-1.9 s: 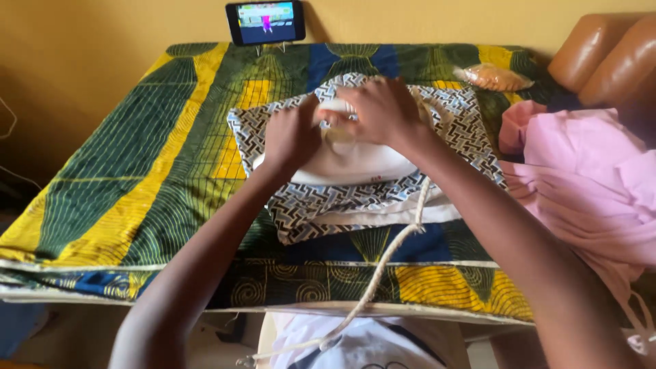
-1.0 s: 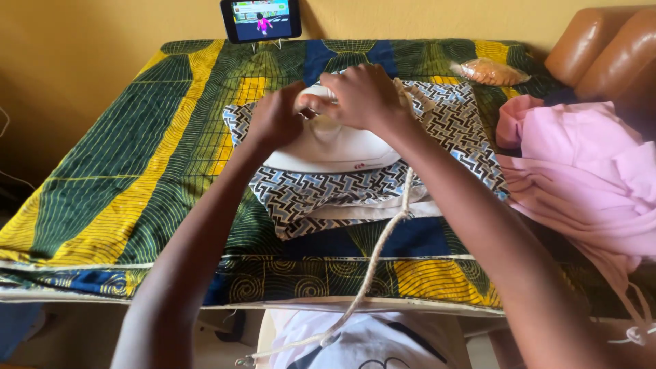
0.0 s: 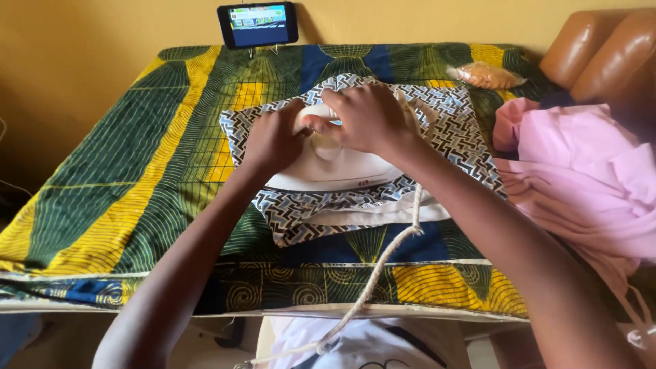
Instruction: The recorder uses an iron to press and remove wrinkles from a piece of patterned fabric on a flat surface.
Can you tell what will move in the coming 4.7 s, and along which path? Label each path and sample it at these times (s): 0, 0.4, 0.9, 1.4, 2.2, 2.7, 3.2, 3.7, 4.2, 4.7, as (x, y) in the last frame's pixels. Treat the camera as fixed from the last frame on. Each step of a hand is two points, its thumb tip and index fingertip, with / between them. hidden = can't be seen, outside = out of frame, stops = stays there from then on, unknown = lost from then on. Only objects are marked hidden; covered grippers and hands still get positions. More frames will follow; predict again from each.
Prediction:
white electric iron: (334, 155) (331, 141) (331, 139) (333, 135) (348, 166) (339, 143) (339, 139) (341, 159) (338, 150) (331, 140)
left hand: (305, 132)/(304, 114) (310, 115)/(306, 97) (313, 111)/(307, 95) (311, 106)/(305, 92) (316, 140)/(313, 120) (310, 116)/(307, 103) (308, 114)/(308, 96) (312, 134)/(309, 114) (305, 122)/(304, 104) (302, 112)/(300, 100)
right hand: (310, 123)/(335, 111) (306, 106)/(338, 102) (305, 104)/(336, 92) (309, 99)/(340, 92) (328, 138)/(358, 126) (317, 111)/(340, 99) (316, 107)/(343, 94) (315, 128)/(345, 113) (313, 117)/(343, 108) (305, 107)/(339, 103)

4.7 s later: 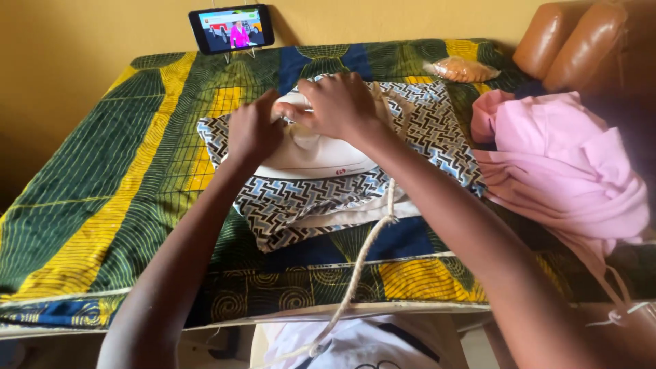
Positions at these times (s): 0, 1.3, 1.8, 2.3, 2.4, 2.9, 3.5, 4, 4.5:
white electric iron: (312, 141) (312, 138) (311, 148) (313, 127) (306, 120) (311, 131) (314, 141) (314, 136) (310, 133)
left hand: (280, 115)/(277, 104) (282, 111)/(275, 99) (276, 120)/(271, 110) (284, 98)/(272, 89) (283, 86)/(269, 77) (286, 105)/(271, 99) (287, 121)/(281, 109) (287, 121)/(282, 101) (288, 124)/(278, 108)
right hand: (282, 110)/(317, 105) (282, 104)/(315, 96) (279, 116)/(311, 105) (282, 113)/(302, 84) (274, 105)/(301, 73) (276, 106)/(302, 84) (284, 112)/(302, 106) (291, 117)/(291, 92) (286, 118)/(301, 96)

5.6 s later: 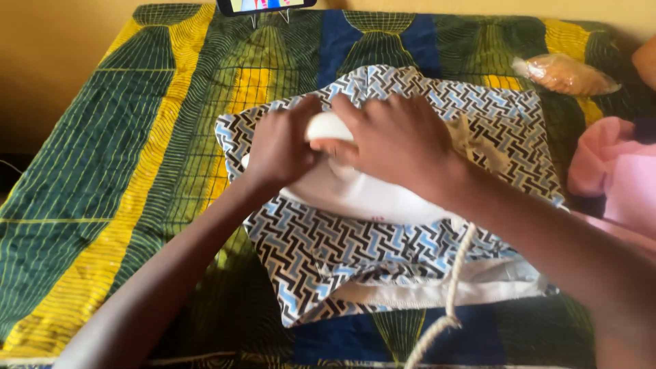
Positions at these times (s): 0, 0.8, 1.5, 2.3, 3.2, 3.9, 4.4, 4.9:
white electric iron: (355, 174) (362, 196) (372, 199) (369, 205) (369, 193) (366, 204) (365, 207) (366, 198)
left hand: (324, 143)/(319, 121) (333, 161)/(321, 144) (347, 163)/(334, 142) (342, 164)/(324, 152) (341, 157)/(330, 132) (338, 165)/(327, 148) (341, 172)/(329, 151) (342, 162)/(324, 141)
right hand: (319, 148)/(342, 103) (316, 173)/(345, 130) (324, 161)/(381, 152) (320, 167)/(379, 158) (318, 149)/(369, 140) (319, 157)/(380, 158) (315, 164)/(372, 156) (322, 148)/(378, 146)

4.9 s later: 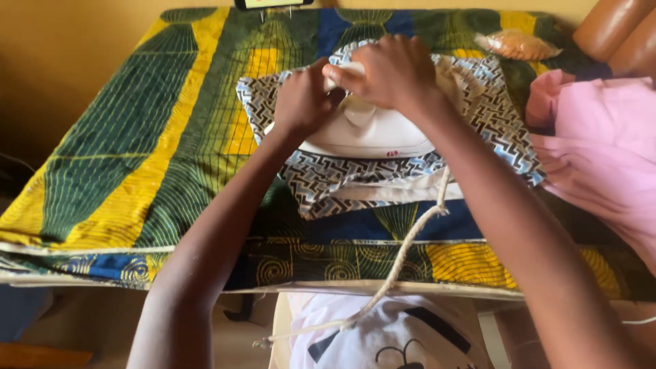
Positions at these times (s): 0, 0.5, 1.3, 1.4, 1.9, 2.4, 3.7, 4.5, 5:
left hand: (346, 88)/(332, 74) (345, 85)/(331, 69) (348, 87)/(334, 76) (348, 86)/(334, 75) (348, 91)/(335, 81) (347, 98)/(336, 89) (341, 95)/(328, 85) (343, 104)/(332, 95) (339, 97)/(327, 91)
right hand: (331, 73)/(373, 80) (328, 70)/(374, 77) (332, 73)/(368, 77) (332, 72)/(370, 76) (333, 77)/(367, 78) (336, 85)/(365, 81) (331, 80)/(373, 85) (336, 95)/(363, 82) (330, 82)/(365, 82)

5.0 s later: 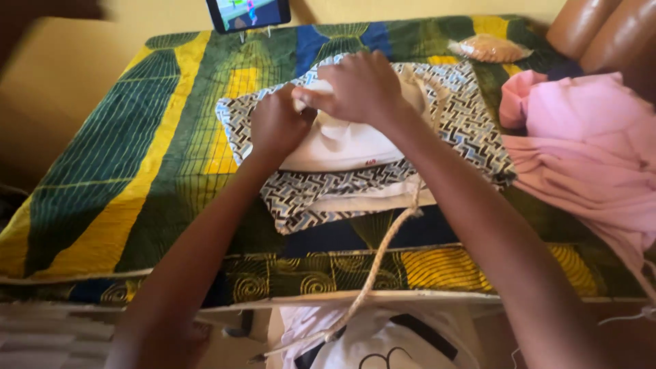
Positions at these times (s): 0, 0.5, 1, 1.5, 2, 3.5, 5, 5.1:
white electric iron: (340, 132) (339, 135) (341, 139) (342, 147) (344, 147) (341, 141) (340, 146) (336, 135)
right hand: (301, 95)/(338, 93) (294, 97)/(331, 92) (297, 101)/(336, 99) (298, 111)/(335, 107) (302, 111)/(334, 106) (299, 101)/(336, 97) (299, 112)/(333, 98) (294, 97)/(333, 90)

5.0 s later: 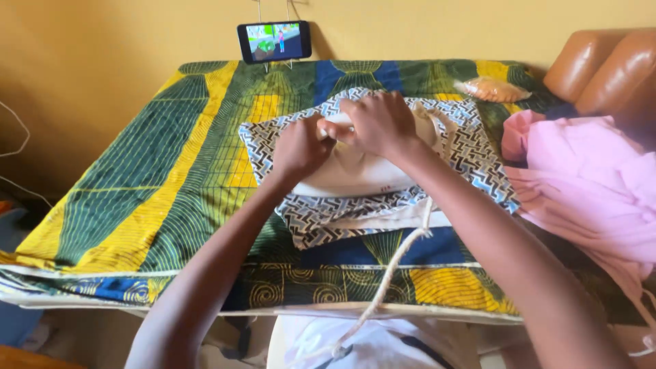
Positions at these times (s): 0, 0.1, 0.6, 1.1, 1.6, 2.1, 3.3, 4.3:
left hand: (330, 131)/(322, 128) (329, 126)/(322, 121) (336, 134)/(326, 124) (338, 134)/(329, 128) (341, 130)/(328, 123) (341, 129)/(329, 119) (340, 121)/(332, 107) (345, 139)/(334, 131)
right hand: (323, 128)/(352, 117) (319, 115)/(352, 110) (323, 127)/(358, 121) (329, 129)/(363, 126) (333, 103)/(352, 122) (331, 104)/(362, 128) (328, 95)/(354, 111) (333, 110)/(361, 128)

